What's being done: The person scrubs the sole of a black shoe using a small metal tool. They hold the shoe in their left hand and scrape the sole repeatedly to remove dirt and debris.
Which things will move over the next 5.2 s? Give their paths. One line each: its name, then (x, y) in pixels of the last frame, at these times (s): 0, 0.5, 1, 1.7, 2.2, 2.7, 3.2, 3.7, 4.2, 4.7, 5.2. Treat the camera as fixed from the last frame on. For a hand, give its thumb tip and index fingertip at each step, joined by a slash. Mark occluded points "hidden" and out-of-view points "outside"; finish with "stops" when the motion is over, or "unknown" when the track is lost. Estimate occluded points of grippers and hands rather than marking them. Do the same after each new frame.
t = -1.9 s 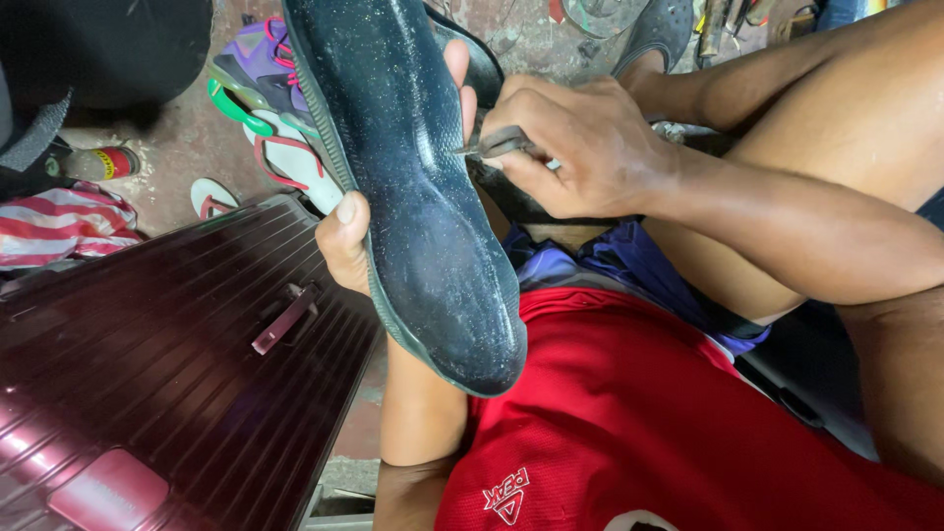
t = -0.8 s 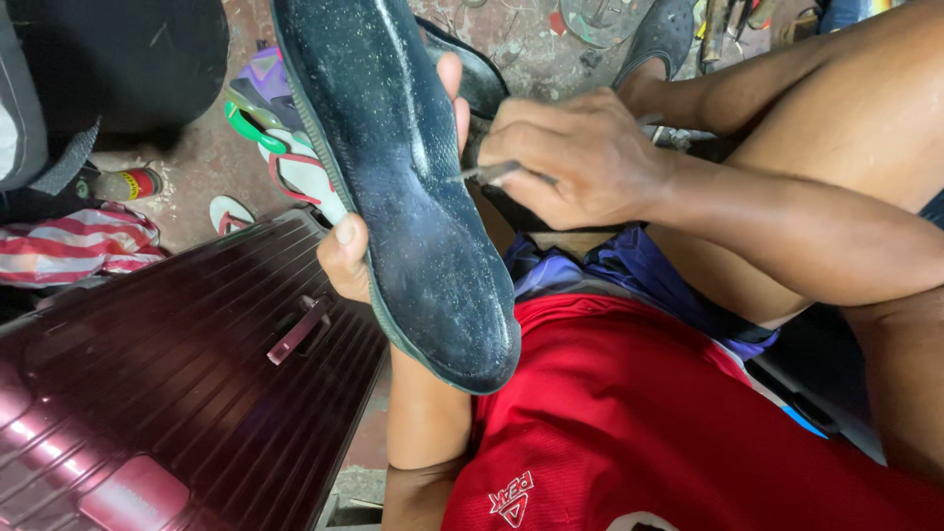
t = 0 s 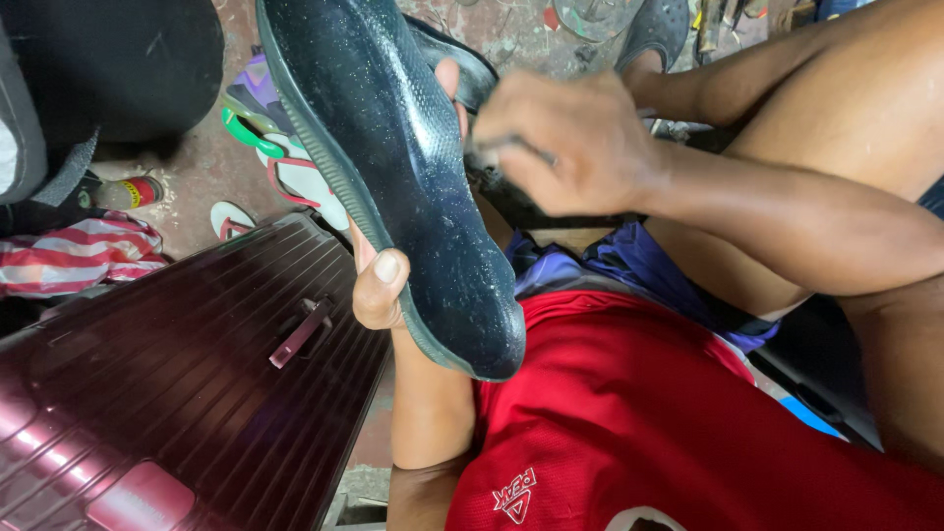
metal scissors: (504, 146) (491, 169) (487, 194) (482, 166) (494, 138) (490, 131) (474, 191) (475, 167) (480, 191) (478, 180) (487, 193)
left hand: (399, 256)/(370, 83) (339, 231)/(358, 70) (323, 211)/(371, 68) (309, 203)/(372, 68) (359, 236)/(376, 77) (354, 229)/(365, 66) (312, 200)/(358, 60) (313, 193)/(367, 57) (317, 197)/(379, 58) (304, 194)/(371, 62) (291, 197)/(364, 63)
right hand: (491, 154)/(489, 136) (493, 174)/(474, 157) (494, 189)/(475, 171) (496, 171)/(483, 156) (490, 142)/(491, 123) (488, 161)/(477, 140) (486, 193)/(468, 173) (487, 184)/(467, 159) (495, 182)/(474, 169) (492, 179)/(475, 166) (492, 191)/(473, 178)

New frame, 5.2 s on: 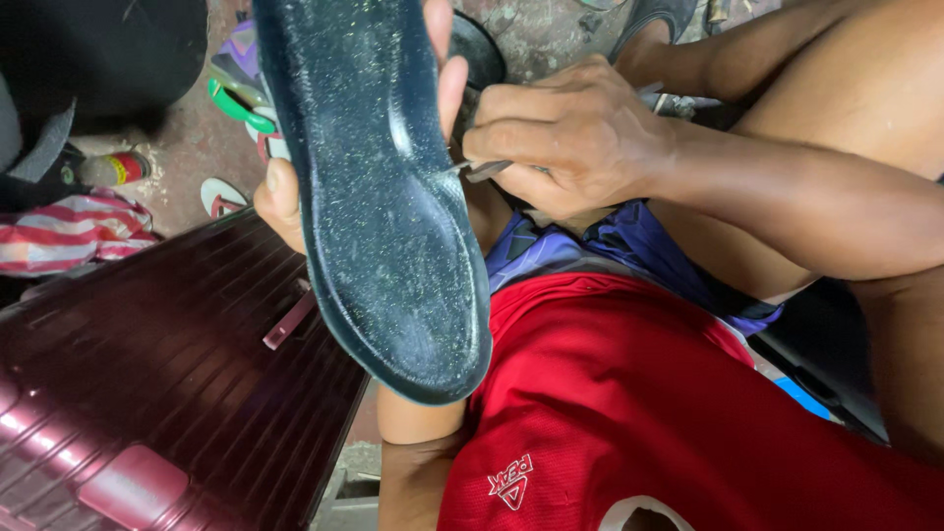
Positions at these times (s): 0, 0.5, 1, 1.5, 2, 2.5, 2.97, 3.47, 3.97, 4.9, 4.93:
black rubber shoe sole: (369, 155) (381, 152) (343, 155) (336, 157) (372, 100) (387, 120) hidden hidden (387, 154) (548, 61) (553, 63)
metal scissors: (485, 170) (485, 138) (479, 186) (476, 170) (505, 65) (482, 155) (522, 3) (538, 13) hidden hidden hidden
left hand: (270, 172)/(350, 21) (289, 180)/(382, 55) (275, 172)/(344, 47) (287, 184)/(332, 51) (358, 214)/(358, 56) (377, 221)/(350, 62) (409, 235)/(393, 88) (384, 206)/(356, 78) (429, 115)/(435, 70) (464, 81)/(478, 86) (460, 81)/(474, 87)
right hand: (491, 168)/(470, 153) (491, 145)/(473, 121) (495, 179)/(473, 167) (487, 186)/(471, 176) (503, 84)/(498, 64) (492, 154)/(480, 144) (532, 21)/(519, 9) (509, 56)/(536, 44) (548, 24)/(570, 14) (670, 59)/outside (670, 59)/outside

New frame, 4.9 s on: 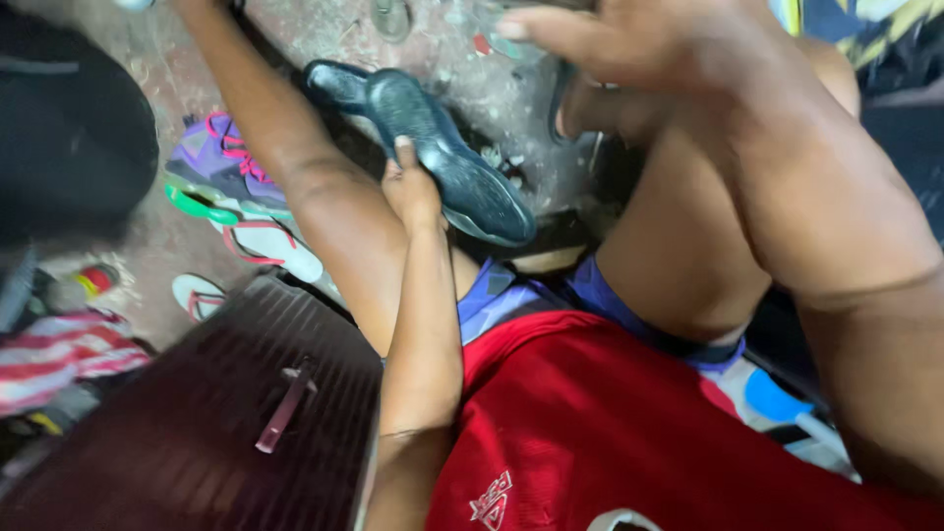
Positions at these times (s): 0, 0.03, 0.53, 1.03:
black rubber shoe sole: (445, 159) (452, 159) (485, 96) (485, 96)
left hand: (403, 144)/(418, 143) (399, 145)/(415, 145) (379, 137)/(370, 151) (354, 192)/(318, 171)
right hand: (560, 124)/(500, 32) (560, 124)/(500, 32) (491, 15)/(554, 53) (496, 6)/outside

